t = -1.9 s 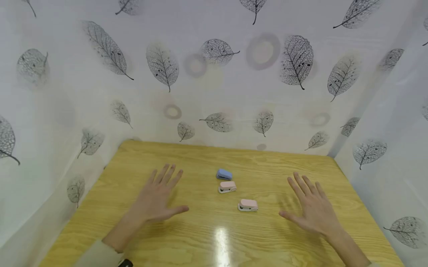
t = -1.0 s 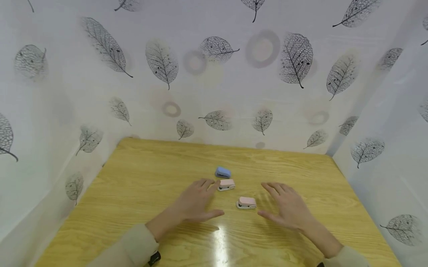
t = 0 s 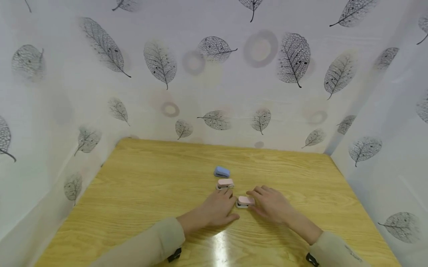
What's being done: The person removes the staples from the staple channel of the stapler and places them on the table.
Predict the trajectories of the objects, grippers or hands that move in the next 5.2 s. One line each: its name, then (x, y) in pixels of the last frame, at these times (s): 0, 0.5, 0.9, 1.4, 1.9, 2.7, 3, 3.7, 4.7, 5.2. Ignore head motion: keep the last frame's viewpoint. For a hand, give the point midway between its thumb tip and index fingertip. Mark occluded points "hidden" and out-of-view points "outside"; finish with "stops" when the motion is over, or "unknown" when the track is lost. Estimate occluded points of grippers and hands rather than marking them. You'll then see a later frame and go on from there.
pink mini stapler: (245, 202) (250, 202) (258, 201) (263, 197) (263, 196) (263, 196) (263, 196) (262, 195) (266, 193) (268, 191)
left hand: (238, 208) (243, 208) (250, 205) (255, 201) (256, 199) stops
right hand: (248, 202) (254, 203) (261, 202) (267, 198) (263, 197) (261, 196) (262, 195) (264, 194) (276, 185) (278, 183)

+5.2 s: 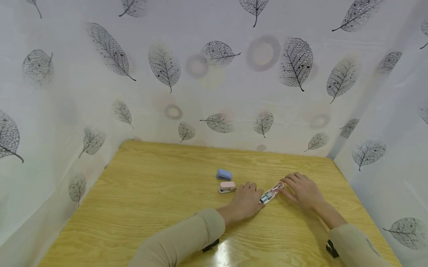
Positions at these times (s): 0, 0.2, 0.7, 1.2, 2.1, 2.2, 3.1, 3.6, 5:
right hand: (281, 186) (280, 185) (281, 184) (284, 188) (270, 197) (269, 198) (267, 198) (269, 196) (277, 211)

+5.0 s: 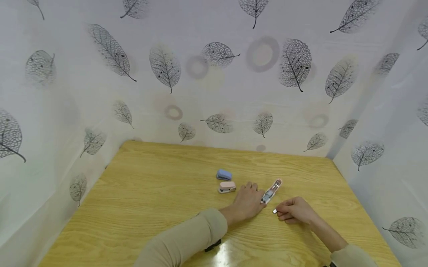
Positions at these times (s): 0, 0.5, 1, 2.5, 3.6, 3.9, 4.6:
pink mini stapler: (227, 188) (227, 188) hidden (227, 188) (230, 196) stops
left hand: (262, 203) (261, 203) (243, 199) (221, 190) (224, 201) stops
right hand: (277, 210) (277, 207) (264, 193) (232, 188) (233, 194) stops

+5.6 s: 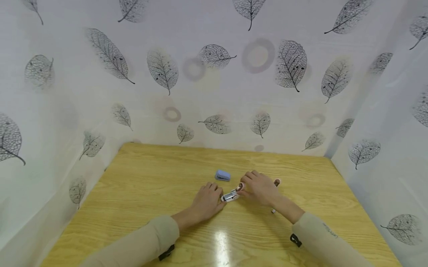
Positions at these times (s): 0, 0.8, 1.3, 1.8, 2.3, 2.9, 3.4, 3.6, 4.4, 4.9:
right hand: (240, 189) (246, 184) (248, 183) (245, 187) (234, 193) (231, 194) (230, 195) (231, 194) (237, 209) (233, 217)

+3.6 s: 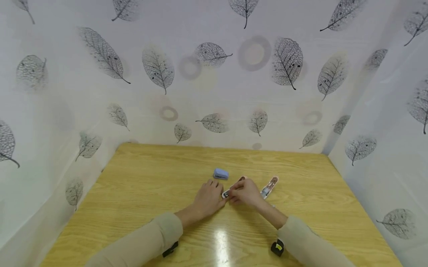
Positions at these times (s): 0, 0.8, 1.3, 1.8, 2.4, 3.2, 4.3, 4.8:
pink mini stapler: (228, 193) (234, 189) (232, 188) (233, 190) (235, 185) stops
blue mini stapler: (221, 174) (221, 174) (221, 174) (221, 174) (221, 174) (221, 174) (205, 182) (193, 189)
small strip of metal staples: hidden (235, 209) (230, 215) stops
left hand: (224, 198) (224, 197) (224, 198) (224, 198) (215, 190) (214, 174) (200, 184) (189, 193)
right hand: (229, 193) (235, 208) (231, 216) (232, 216) (223, 186) (224, 174) (209, 182) (197, 189)

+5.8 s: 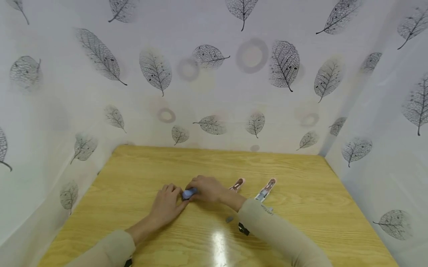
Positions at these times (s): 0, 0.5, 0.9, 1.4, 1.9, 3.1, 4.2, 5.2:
right hand: (187, 196) (189, 192) (194, 188) (201, 185) (202, 185) (199, 184) (188, 196) (188, 196)

